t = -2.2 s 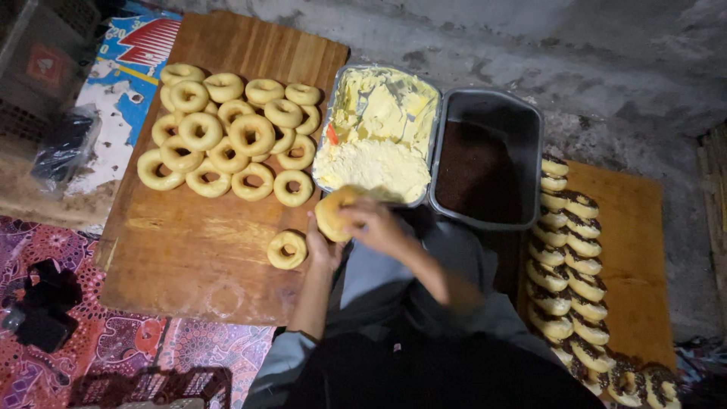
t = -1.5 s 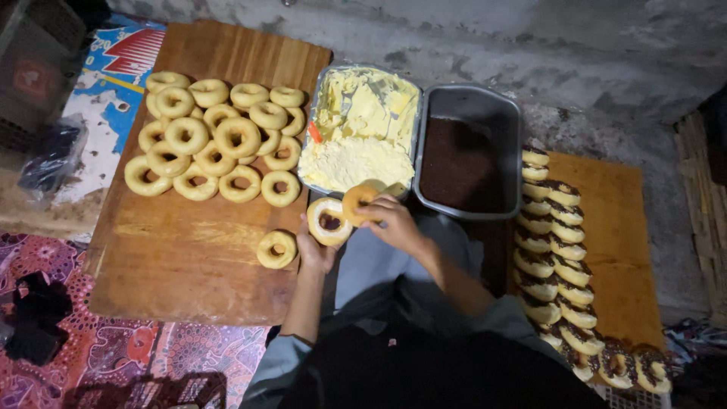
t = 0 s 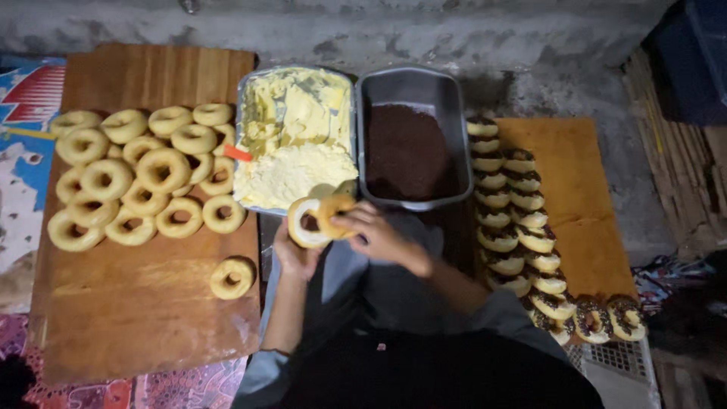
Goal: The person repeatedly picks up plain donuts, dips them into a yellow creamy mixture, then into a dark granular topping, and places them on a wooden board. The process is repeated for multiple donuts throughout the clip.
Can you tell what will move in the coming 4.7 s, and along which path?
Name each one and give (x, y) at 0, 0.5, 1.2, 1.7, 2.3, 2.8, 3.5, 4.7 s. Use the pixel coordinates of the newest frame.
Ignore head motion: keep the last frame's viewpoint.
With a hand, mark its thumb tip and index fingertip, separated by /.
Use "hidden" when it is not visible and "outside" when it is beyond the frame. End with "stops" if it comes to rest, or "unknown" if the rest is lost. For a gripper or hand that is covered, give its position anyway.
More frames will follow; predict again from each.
ring donut: (337, 215) (397, 168) (545, 152) (523, 142) (518, 145) stops
ring donut: (308, 223) (333, 239) (337, 236) (343, 231) (380, 236) (402, 174) (551, 139) (511, 130)
left hand: (284, 217)/(307, 206) (307, 235)/(327, 231) (308, 230)/(328, 226) (315, 232)/(335, 225) (353, 217)/(370, 221) (344, 207)/(368, 213) (349, 204)/(371, 206) (245, 250)/(245, 256)
right hand: (352, 235)/(339, 215) (400, 182)/(395, 168) (575, 151)/(568, 147) (545, 133)/(545, 130) (396, 214)/(380, 217) (401, 180)/(397, 173) (573, 138)/(559, 134) (405, 259)/(402, 250)

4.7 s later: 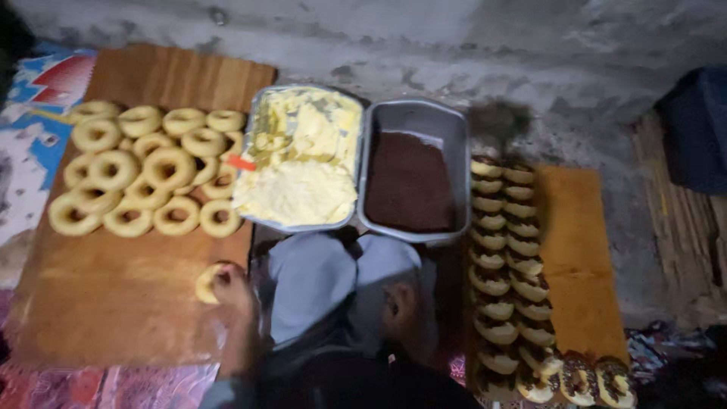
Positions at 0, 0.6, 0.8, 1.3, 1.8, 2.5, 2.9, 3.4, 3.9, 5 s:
ring donut: (212, 284) (228, 218) (216, 228) (288, 270) (265, 252) (271, 250) (278, 248) (288, 253) stops
ring donut: (220, 217) (234, 215) (226, 228) (329, 257) (283, 196) (288, 215) (313, 205) (290, 242) (300, 262) (291, 227)
left hand: (236, 262)/(234, 267) (238, 219)/(192, 228) (231, 229)/(201, 235) (282, 273)/(276, 265) (231, 250)/(256, 239) (240, 250)/(261, 238) (248, 251)/(268, 239) (263, 246)/(288, 236) (274, 255)/(288, 240) (258, 245)/(280, 234)
right hand: (392, 296)/(390, 286) (390, 294)/(388, 284) (387, 287)/(387, 278) (327, 260)/(328, 245) (282, 219)/(275, 204) (288, 236)/(278, 223) (305, 224)/(295, 211) (301, 262)/(287, 239) (306, 270)/(306, 254) (284, 253)/(279, 230)

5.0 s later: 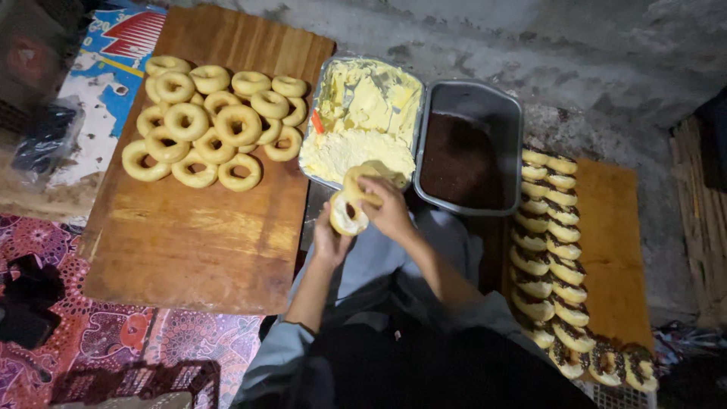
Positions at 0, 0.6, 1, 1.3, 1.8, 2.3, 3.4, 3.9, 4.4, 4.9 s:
ring donut: (348, 214) (357, 203) (374, 212) (372, 202) (404, 251) (395, 242) (434, 264) (458, 180) (483, 206) (639, 331)
ring donut: (365, 185) (383, 205) (396, 190) (392, 213) (445, 183) (506, 234) (615, 347) stops
left hand: (325, 203)/(344, 195) (339, 192)/(362, 185) (357, 198)/(378, 192) (357, 195)/(379, 189) (390, 234)/(409, 238) (377, 226)/(399, 228) (420, 241)/(435, 244) (381, 216)/(392, 213) (377, 211)/(391, 208) (321, 216)/(334, 213)
right hand: (357, 209)/(355, 186) (381, 225)/(377, 204) (390, 210)/(393, 191) (399, 239)/(389, 213) (444, 187)/(444, 175) (534, 243)/(529, 237) (523, 269)/(510, 261) (464, 177)/(461, 170) (509, 206)/(496, 198) (660, 346)/(659, 337)

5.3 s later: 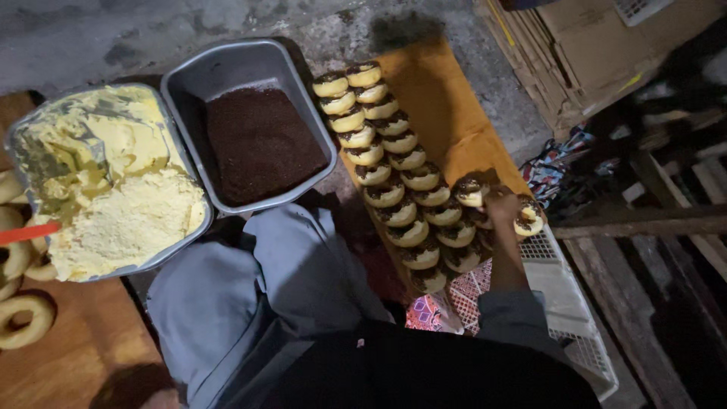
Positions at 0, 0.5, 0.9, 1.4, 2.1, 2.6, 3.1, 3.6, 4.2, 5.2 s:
ring donut: outside outside outside outside outside outside (152, 301) (80, 261) (91, 255) (166, 242)
ring donut: outside outside outside outside outside outside (163, 323) (112, 309) (131, 303) (152, 283)
brown wooden board: (57, 341) (57, 341) outside outside outside outside stops
left hand: (91, 381)/(104, 367) outside/(102, 403) outside outside outside outside (145, 326)/(123, 314) (58, 329)/(98, 311) (77, 325)/(106, 297) (102, 295)/(130, 273)
right hand: (490, 189)/(493, 184) (465, 198)/(490, 165) (455, 207)/(483, 173) (397, 195)/(412, 168) (346, 197)/(358, 176) (342, 207)/(352, 193) (191, 289)/(181, 266) (112, 281)/(86, 271) (112, 274)/(88, 262) (211, 242)/(185, 222)

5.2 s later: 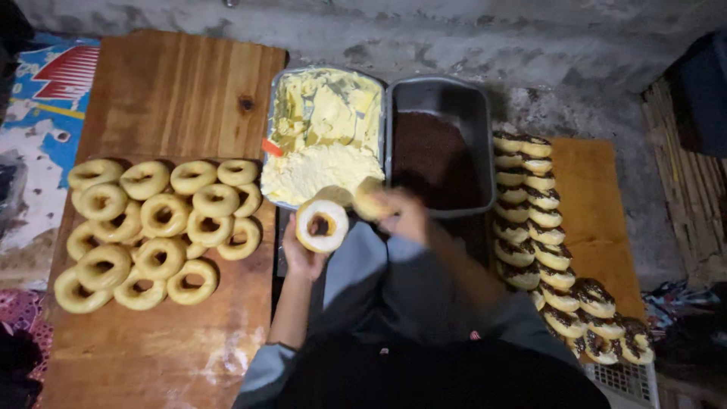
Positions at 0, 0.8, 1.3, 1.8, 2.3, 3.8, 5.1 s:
ring donut: (370, 199) (489, 219) (595, 263) (587, 258) stops
ring donut: (321, 225) (345, 242) (339, 237) (393, 254) (427, 175) (583, 244) (581, 246)
ring donut: (216, 200) (216, 200) (216, 200) (216, 200) (216, 200) (216, 200) (228, 220)
left hand: (293, 215)/(317, 210) (317, 233)/(341, 231) (313, 229)/(335, 224) (369, 238)/(389, 238) (332, 232)/(350, 229) (236, 277)/(256, 281) (228, 218)/(180, 220)
right hand: (384, 215)/(379, 191) (515, 222)/(507, 212) (610, 266)/(616, 262) (517, 256)/(517, 242) (427, 175)/(428, 163) (606, 243)/(613, 247) (465, 243)/(465, 237)

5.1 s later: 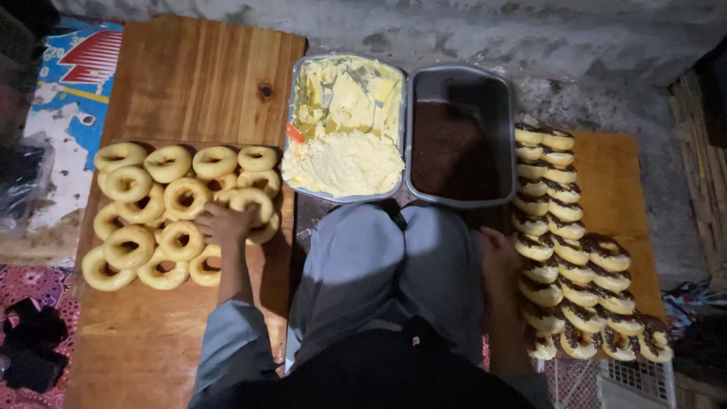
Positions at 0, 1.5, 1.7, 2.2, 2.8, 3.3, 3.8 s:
ring donut: (251, 206) (347, 170) (310, 215) (322, 219) (375, 202) (438, 171) (544, 199)
ring donut: (231, 204) (309, 220) (303, 224) (310, 219) (356, 216) (373, 227) (371, 223)
left hand: (250, 204)/(205, 205) (278, 216)/(305, 205) (282, 215)/(309, 202) (289, 212)/(317, 202) (333, 206)/(355, 198) (345, 219)/(368, 216) (342, 215)/(363, 209)
right hand: (483, 237)/(483, 231) (336, 187)/(331, 172) (320, 222)/(314, 206) (335, 232)/(325, 216) (380, 222)/(380, 195) (437, 181)/(433, 169) (567, 206)/(561, 200)

